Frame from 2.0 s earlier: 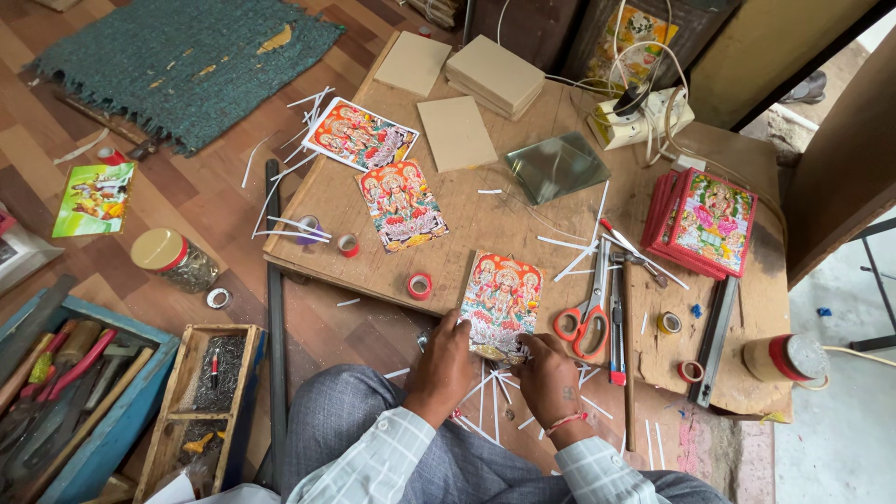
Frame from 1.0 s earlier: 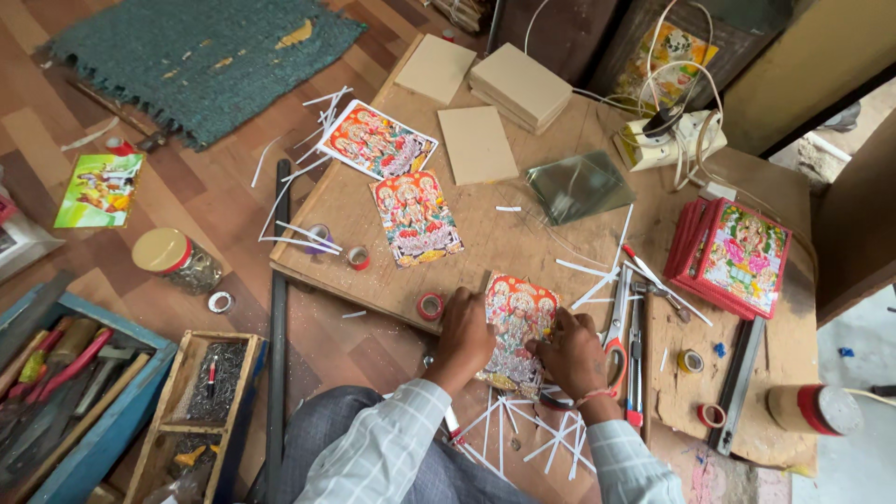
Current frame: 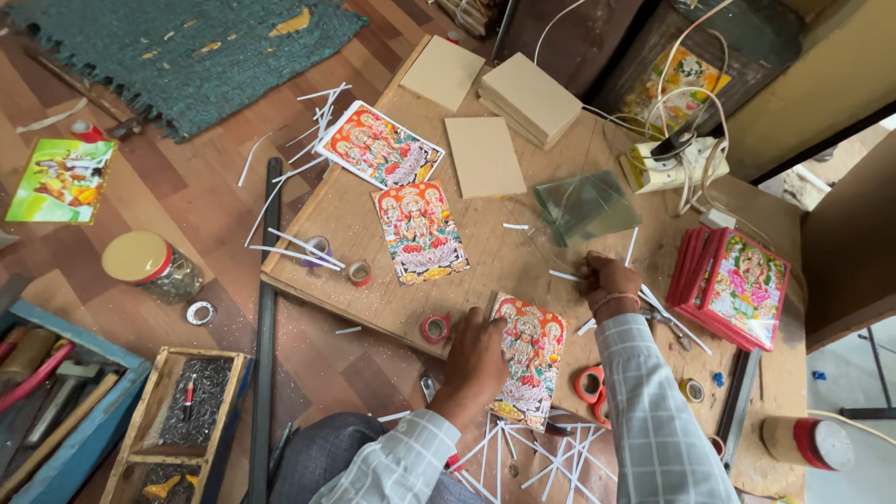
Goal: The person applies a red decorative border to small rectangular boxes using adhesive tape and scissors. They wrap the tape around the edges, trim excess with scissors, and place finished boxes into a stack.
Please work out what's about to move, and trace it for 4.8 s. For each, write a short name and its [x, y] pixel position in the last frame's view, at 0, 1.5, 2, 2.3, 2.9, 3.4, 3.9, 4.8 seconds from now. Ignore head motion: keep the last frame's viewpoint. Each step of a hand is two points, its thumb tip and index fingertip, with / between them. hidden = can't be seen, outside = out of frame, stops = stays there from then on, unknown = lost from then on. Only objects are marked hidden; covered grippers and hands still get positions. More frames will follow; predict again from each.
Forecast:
glass-covered deity picture board: [528, 360] [515, 367] [515, 366] [512, 372] [512, 372] [509, 368] [542, 370] [539, 361]
wide red tape roll: [435, 328] [435, 328] [435, 328] [435, 328] [423, 312] [405, 312] stops
orange-handled scissors: [594, 386] [618, 382] [619, 381] [624, 384] [640, 388] stops
left hand: [495, 350]/[501, 322] [479, 414]/[471, 357] [482, 391]/[470, 353] [463, 368]/[457, 348] [415, 324]/[421, 314] [487, 404]/[483, 401] [491, 360]/[493, 345] [498, 356]/[486, 319]
right hand: [589, 242]/[591, 247] [563, 402]/[585, 373] [589, 396]/[596, 380] [590, 397]/[610, 379] [554, 389]/[569, 370] [559, 373]/[572, 352] [575, 362]/[603, 332] [552, 379]/[578, 356]

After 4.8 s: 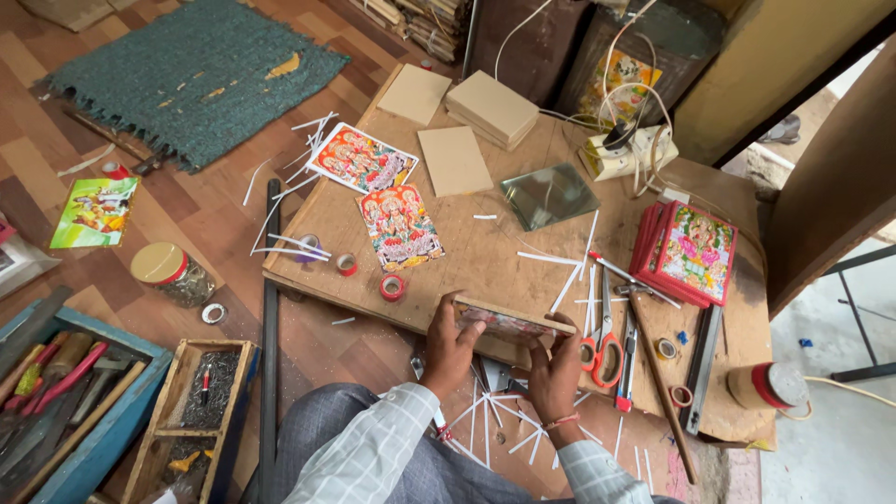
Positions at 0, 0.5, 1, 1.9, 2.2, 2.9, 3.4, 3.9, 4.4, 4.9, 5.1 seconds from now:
glass-covered deity picture board: [512, 321] [490, 331] stops
wide red tape roll: [392, 287] [392, 287] [392, 287] [392, 287] [392, 287] [438, 315] [482, 380] [480, 388] [422, 362] [418, 359] [417, 356]
left hand: [478, 323]/[464, 290] [470, 322]/[472, 308] [455, 320]/[436, 301] [444, 355]/[447, 347] [445, 353]/[444, 341] [437, 323]/[433, 310] [479, 391]/[477, 383] [487, 401]/[468, 397] [440, 369]/[413, 367] [437, 365]/[425, 355] [438, 363]/[426, 356]
right hand: [531, 341]/[552, 319] [525, 351]/[550, 319] [508, 376]/[516, 342] [520, 364]/[522, 331] [516, 364]/[522, 327] [519, 369]/[540, 327] [495, 382]/[493, 372] [492, 377]/[493, 377] [532, 362]/[532, 367] stops

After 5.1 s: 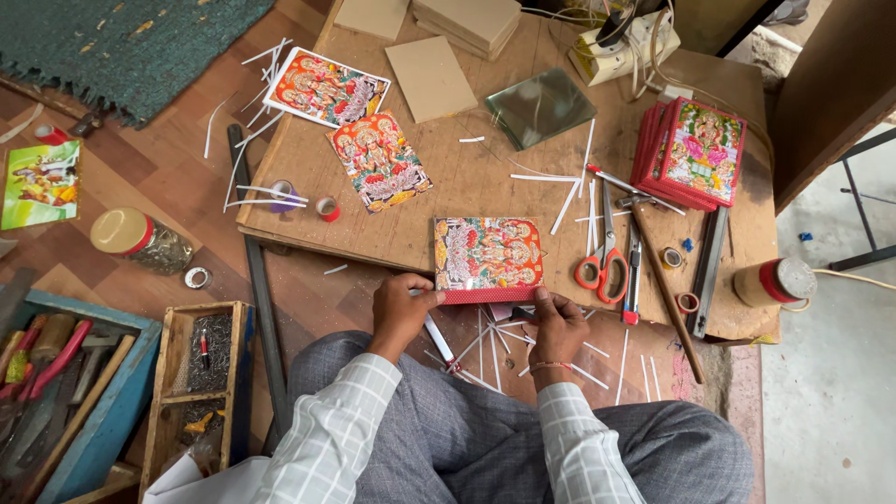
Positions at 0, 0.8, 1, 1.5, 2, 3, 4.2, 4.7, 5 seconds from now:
left hand: [441, 296]/[428, 290] [443, 293]/[432, 295] [443, 292]/[433, 296] [444, 293]/[434, 295] [448, 292]/[440, 295] [450, 290]/[444, 296] [453, 291]/[451, 273] [475, 292]/[457, 268] [475, 292]/[460, 268]
right hand: [543, 285]/[543, 290] [542, 284]/[542, 295] [542, 286]/[543, 295] [542, 285]/[545, 295] [546, 285]/[550, 284] [524, 318]/[522, 284] [526, 288]/[532, 273] [515, 289]/[530, 278] [510, 293]/[529, 272]

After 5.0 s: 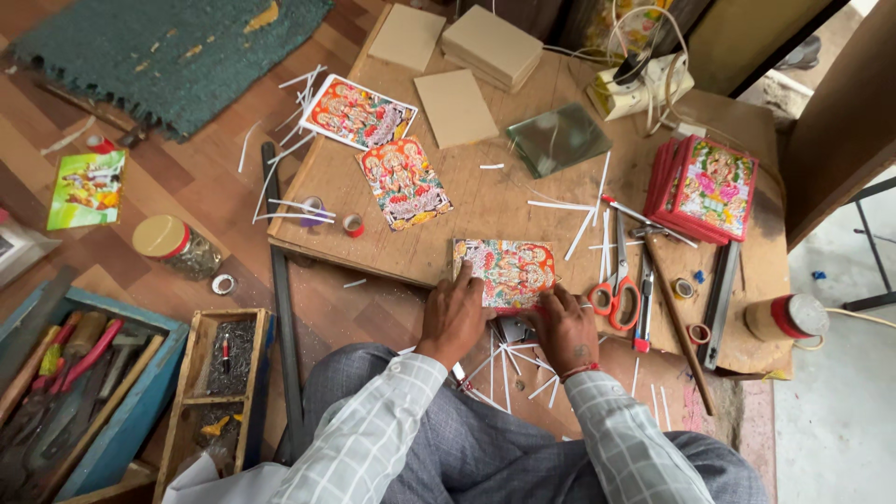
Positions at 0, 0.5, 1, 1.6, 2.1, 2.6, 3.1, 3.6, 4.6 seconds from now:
glass-covered deity picture board: [504, 274] [503, 273] [516, 279] [528, 264] [530, 274] [526, 272] [503, 273] [540, 283] [500, 263]
wide red tape roll: hidden hidden hidden hidden [615, 317] [609, 306] [603, 295] [600, 291] [595, 285]
left hand: [491, 311]/[477, 288] [480, 308]/[474, 287] [503, 275]/[493, 247] [510, 259]/[489, 233] [496, 240]/[494, 246] [491, 229]/[491, 242] [485, 221]/[485, 244] [512, 271]/[532, 247] [580, 282]/[577, 281]
right hand: [524, 315]/[544, 295] [532, 311]/[540, 299] [494, 300]/[483, 298] [562, 286]/[562, 271] [569, 284]/[576, 281] [584, 272]/[596, 260] [531, 266]/[529, 254] [560, 274]/[579, 249] [589, 277]/[590, 268]

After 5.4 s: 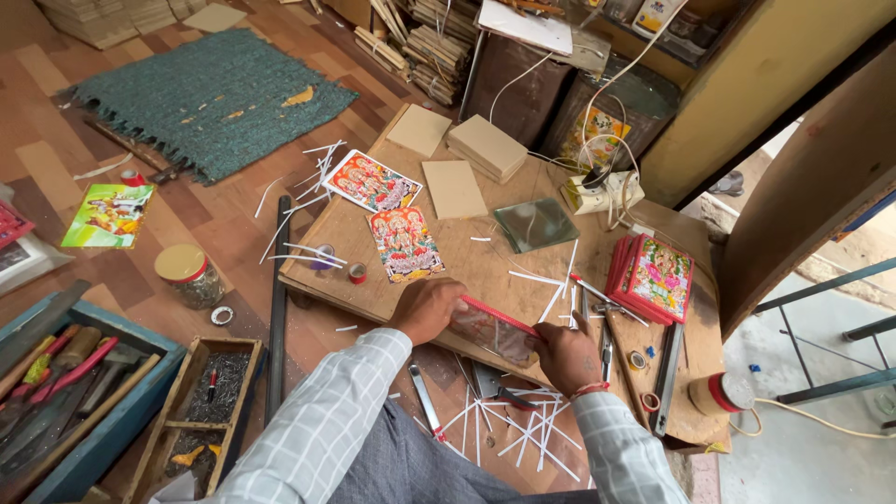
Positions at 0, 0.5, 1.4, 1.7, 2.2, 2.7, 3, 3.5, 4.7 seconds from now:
wide red tape roll: [525, 386] [503, 405] hidden hidden hidden hidden hidden hidden hidden
left hand: [462, 300]/[461, 294] [494, 429]/[502, 411] [447, 381]/[426, 377] [449, 381]/[439, 370] [450, 378]/[445, 375] [451, 374]/[444, 375] [451, 374]/[444, 375] [450, 375]/[443, 375] [460, 380]/[457, 384]
right hand: [530, 341]/[535, 334] [515, 366]/[509, 361] [504, 365]/[506, 373] [504, 364]/[507, 373] [507, 403]/[513, 384] [510, 395]/[513, 390] [510, 397]/[513, 392] [510, 398]/[513, 393] [472, 367]/[473, 370]

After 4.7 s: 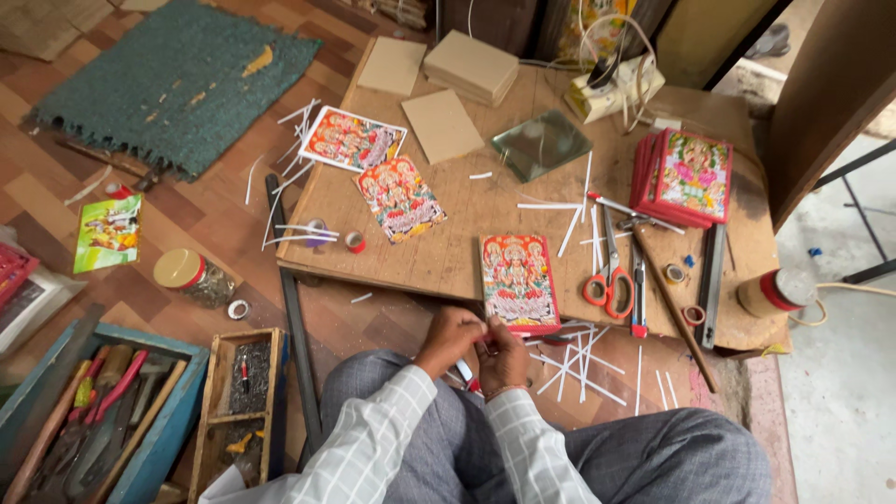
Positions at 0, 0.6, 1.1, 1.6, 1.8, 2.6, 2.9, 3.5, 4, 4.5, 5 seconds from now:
glass-covered deity picture board: [518, 283] [536, 254] [527, 275] [532, 266] [525, 263] [525, 263] [520, 258] [526, 259] [510, 280] stops
wide red tape roll: hidden hidden [581, 294] [582, 283] hidden hidden hidden [560, 330] [537, 343] [444, 318] [446, 306]
left hand: [487, 324]/[485, 328] [514, 275]/[490, 238] [505, 252]/[504, 256] [510, 236]/[506, 245] [511, 227]/[507, 235] [514, 239]/[513, 235] [507, 240]/[498, 231] [544, 342]/[545, 318] [538, 356]/[536, 347] [461, 324]/[448, 318] [462, 312]/[454, 296]
right hand: [496, 310]/[498, 313] [575, 277]/[580, 270] [552, 286]/[556, 274] [561, 251]/[561, 257] [546, 264]/[552, 242] [549, 249]/[543, 236] [552, 252]/[550, 239] [576, 270]/[566, 278] [547, 292]/[538, 292] [549, 297]/[545, 299] [565, 321]/[564, 312]

